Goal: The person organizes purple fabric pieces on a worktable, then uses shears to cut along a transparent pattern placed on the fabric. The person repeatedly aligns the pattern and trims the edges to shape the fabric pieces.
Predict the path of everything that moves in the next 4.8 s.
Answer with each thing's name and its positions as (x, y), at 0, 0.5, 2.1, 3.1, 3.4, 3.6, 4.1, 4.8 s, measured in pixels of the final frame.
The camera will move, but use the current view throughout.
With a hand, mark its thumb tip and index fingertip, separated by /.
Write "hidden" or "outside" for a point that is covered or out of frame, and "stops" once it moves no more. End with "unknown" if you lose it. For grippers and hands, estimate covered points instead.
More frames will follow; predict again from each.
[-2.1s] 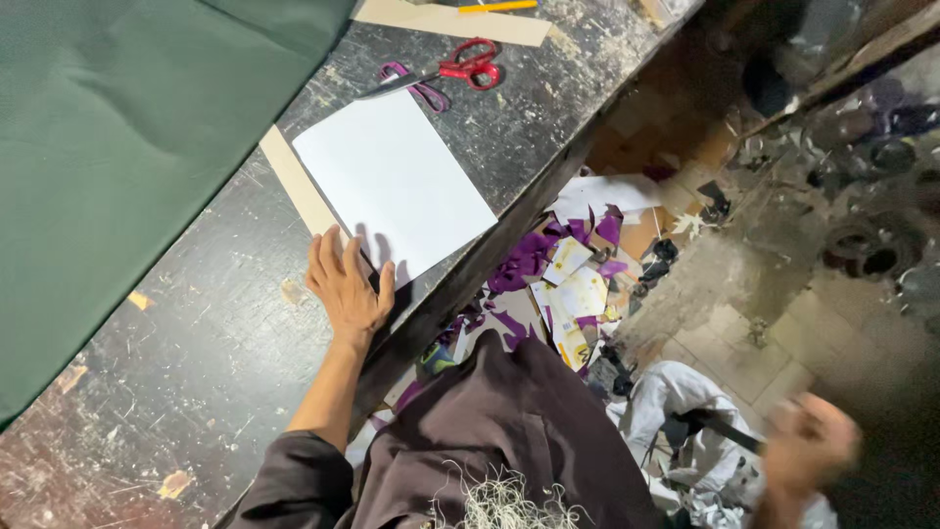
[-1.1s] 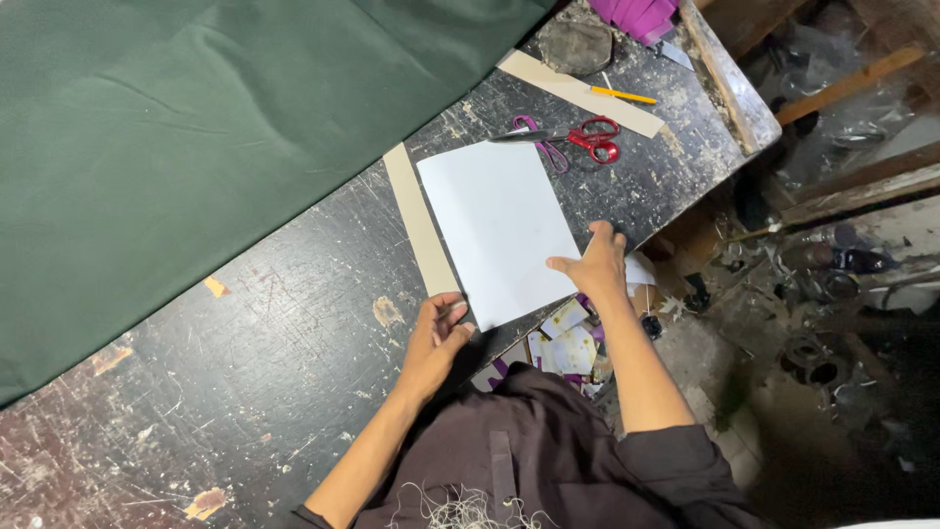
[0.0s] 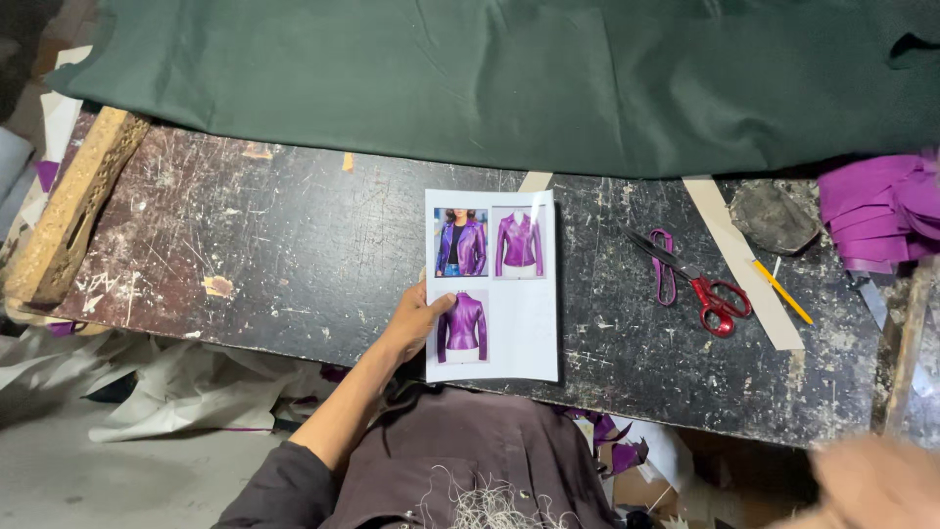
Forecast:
printed sheet with jacket photos: (491, 285) (493, 294) (494, 301) (481, 310) (484, 305) (431, 297) (414, 284) (414, 284)
bundle of purple fabric pieces: (881, 212) (881, 212) hidden (872, 151) (749, 269) (572, 296) stops
white string: hidden hidden hidden (880, 134) (775, 233) (580, 290) (586, 277) (600, 275)
left hand: (460, 292)/(467, 277) (461, 297)/(469, 284) (446, 320)/(439, 305) (447, 324)/(431, 298) (441, 317)/(431, 304) (396, 307)/(384, 300) (492, 291)/(484, 256) (571, 307)/(564, 244)
right hand: (779, 398)/(766, 361) outside (738, 49)/(754, 66) (868, 172)/outside (774, 284)/(764, 233) (605, 315)/(626, 270) (600, 285)/(600, 260) (593, 261)/(600, 257)

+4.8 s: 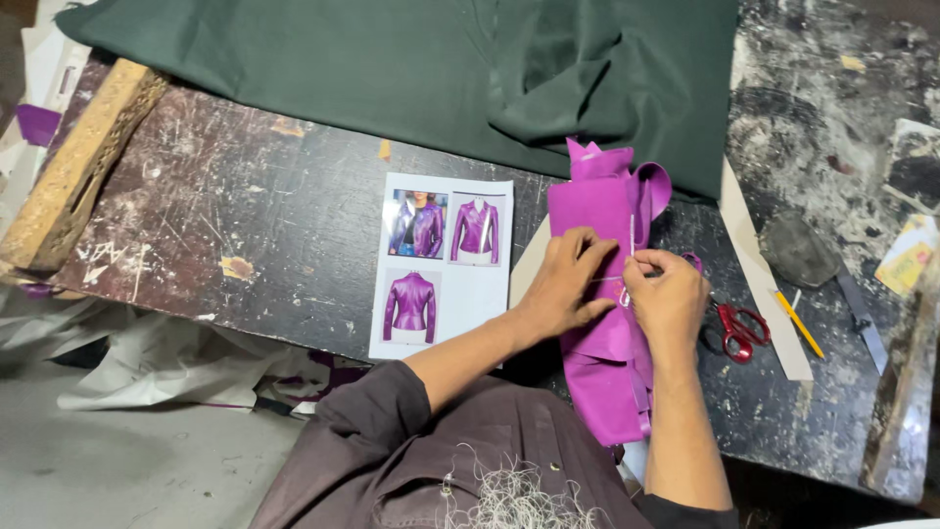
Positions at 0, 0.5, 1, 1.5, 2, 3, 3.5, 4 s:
printed sheet with jacket photos: (444, 267) (444, 267) (444, 267) (444, 267) (444, 267) (448, 269) (425, 281) (425, 282)
bundle of purple fabric pieces: (605, 291) (605, 283) (605, 278) (601, 271) (606, 275) (608, 288) stops
white string: (629, 276) (663, 291) (667, 289) (570, 294) (634, 263) (576, 254) (566, 251) (566, 251)
left hand: (610, 306)/(614, 242) (634, 292)/(635, 280) (628, 284)/(625, 272) (659, 264)/(659, 255) (616, 310)/(620, 277) (442, 305)/(431, 254) (424, 323)/(410, 269) (384, 307)/(379, 263)
right hand: (631, 262)/(637, 259) (646, 296)/(654, 291) (637, 302)/(646, 285) (634, 293)/(643, 285) (633, 299)/(643, 297) (684, 305)/(701, 298) (478, 321)/(491, 291) (483, 327)/(497, 295)

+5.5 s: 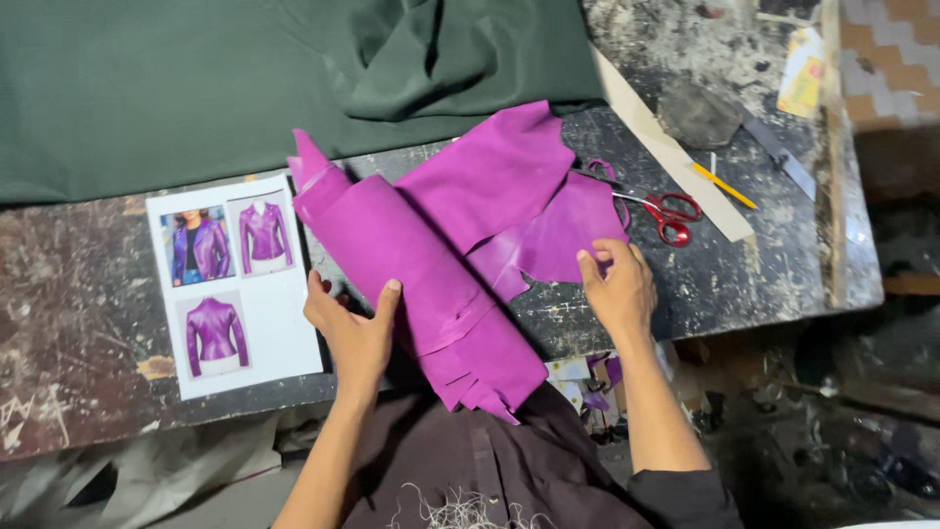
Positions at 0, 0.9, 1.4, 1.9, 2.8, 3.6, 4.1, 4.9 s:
bundle of purple fabric pieces: (419, 282) (405, 263) (420, 260) (482, 222) (485, 207) (476, 208) stops
long irregular purple fabric piece: (507, 184) (482, 191) (488, 200) (583, 53) (695, 137) stops
left hand: (402, 279)/(322, 266) (436, 279)/(315, 256) (434, 279)/(322, 253) (430, 235)/(451, 202) (473, 246)/(444, 209) (471, 251)/(451, 217) (461, 243)/(444, 220) (462, 251)/(445, 219)
right hand: (570, 254)/(585, 245) (502, 198)/(510, 174) (491, 165)/(502, 146) outside (553, 190)/(582, 179) (532, 225)/(584, 187) (512, 218)/(532, 176) (518, 189)/(578, 150)

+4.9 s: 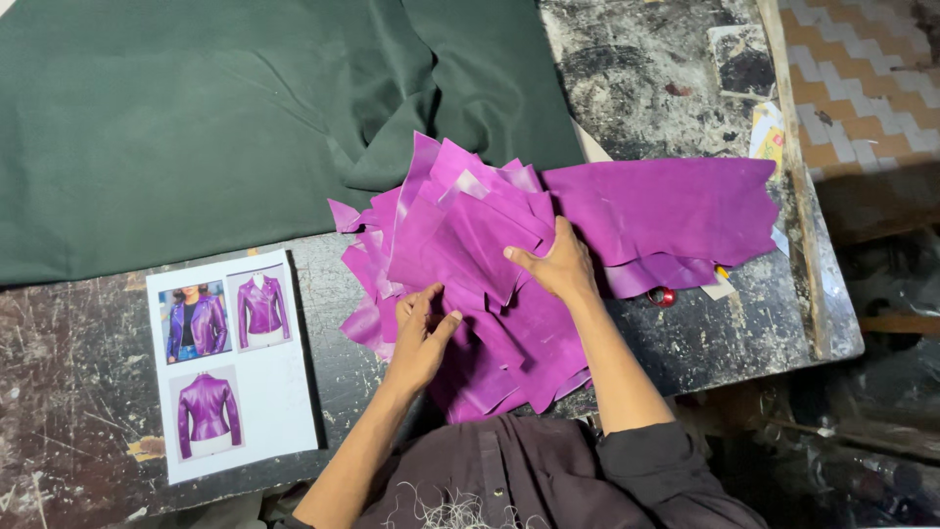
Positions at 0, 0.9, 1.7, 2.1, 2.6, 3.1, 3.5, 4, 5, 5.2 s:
bundle of purple fabric pieces: (467, 279) (470, 272) (471, 281) (451, 300) (425, 303) (440, 285) (446, 277) (451, 283) (434, 290) (424, 297)
rectangular purple fabric panels: hidden hidden hidden hidden (410, 357) (554, 346) (562, 334) (698, 291) (720, 307) (720, 307)
left hand: (457, 319)/(440, 286) (417, 299)/(401, 285) (459, 295)/(447, 273) (389, 306)/(407, 300) (326, 344)/(365, 319) (385, 310)/(376, 292) (375, 309)/(365, 285) (360, 302)/(349, 274) (306, 313)/(312, 303) (304, 315)/(314, 303)
right hand: (509, 257)/(564, 218) (561, 269)/(566, 261) (479, 349)/(486, 320) (460, 368)/(449, 347) (419, 427)/(404, 389) (597, 318)/(590, 299) (558, 284)/(571, 270) (723, 298)/(726, 286) (528, 262)/(536, 227) (518, 229)/(519, 217)

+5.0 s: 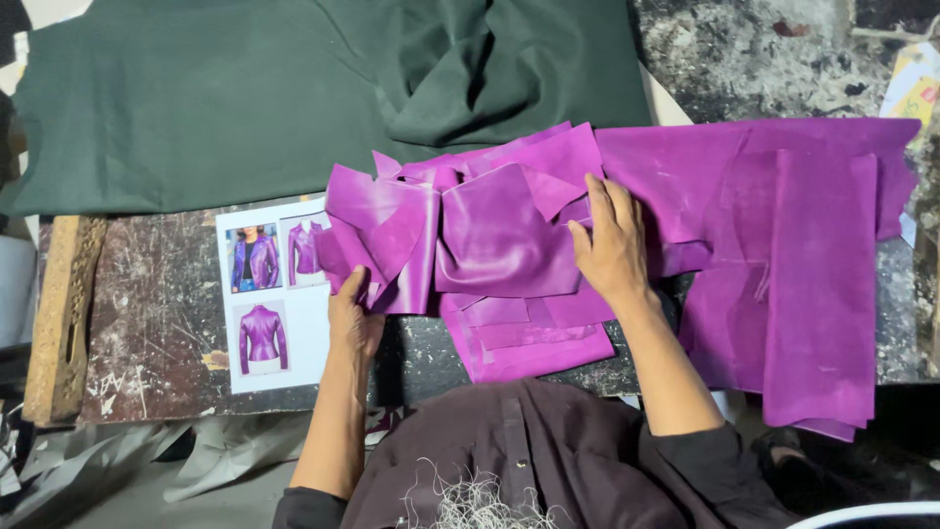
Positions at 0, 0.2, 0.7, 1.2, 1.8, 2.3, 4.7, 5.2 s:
bundle of purple fabric pieces: (477, 250) (464, 255) (474, 256) (499, 246) (506, 248) (506, 254) outside outside
long irregular purple fabric piece: (690, 176) (690, 176) (690, 176) (690, 176) (690, 176) (690, 176) outside (782, 24)
rectangular purple fabric panels: (793, 287) (793, 287) (793, 287) (793, 287) (799, 290) (888, 289) (827, 238) (827, 238)
left hand: (352, 261)/(360, 252) (351, 262)/(362, 253) (382, 268)/(370, 256) (480, 261)/(459, 210) (407, 265)/(405, 259) (458, 251)/(450, 240) (555, 23)/outside (504, 125)/(483, 71)
right hand: (576, 228)/(589, 189) (568, 191)/(570, 177) (821, 188)/(837, 177) (673, 148)/(679, 141) (841, 279)/(907, 265) (909, 296)/outside (857, 80)/(851, 58) unknown

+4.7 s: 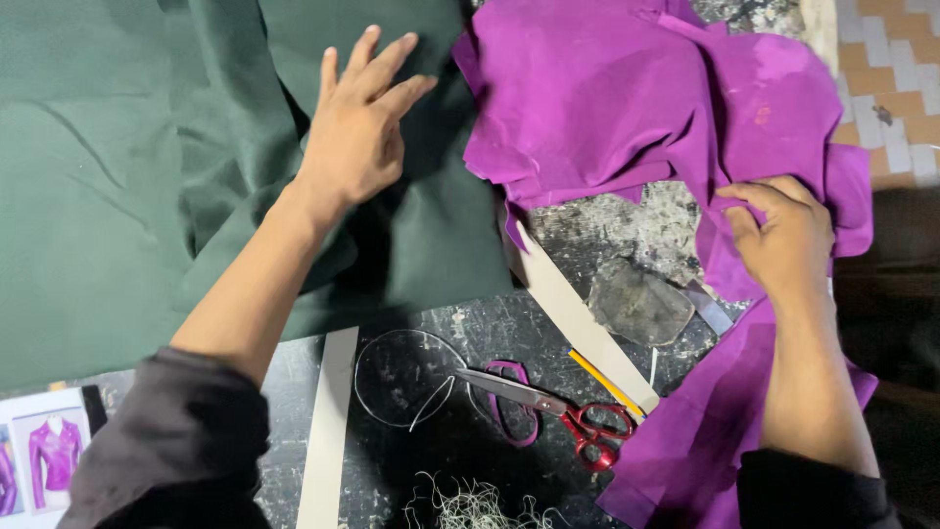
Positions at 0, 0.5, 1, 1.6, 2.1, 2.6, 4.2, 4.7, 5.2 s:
long irregular purple fabric piece: (771, 140) (611, 346) hidden (150, 489) (109, 463) outside hidden (56, 397) (56, 397)
rectangular purple fabric panels: (720, 433) (720, 433) (720, 433) (720, 433) (720, 433) (720, 433) (747, 449) (812, 519) outside
dark green cloth: (206, 176) (206, 176) (206, 176) (58, 184) (108, 152) (132, 136) stops
left hand: (396, 136)/(435, 87) (285, 347)/(228, 299) outside outside/(69, 509) outside/(82, 510) outside/(91, 508) unknown

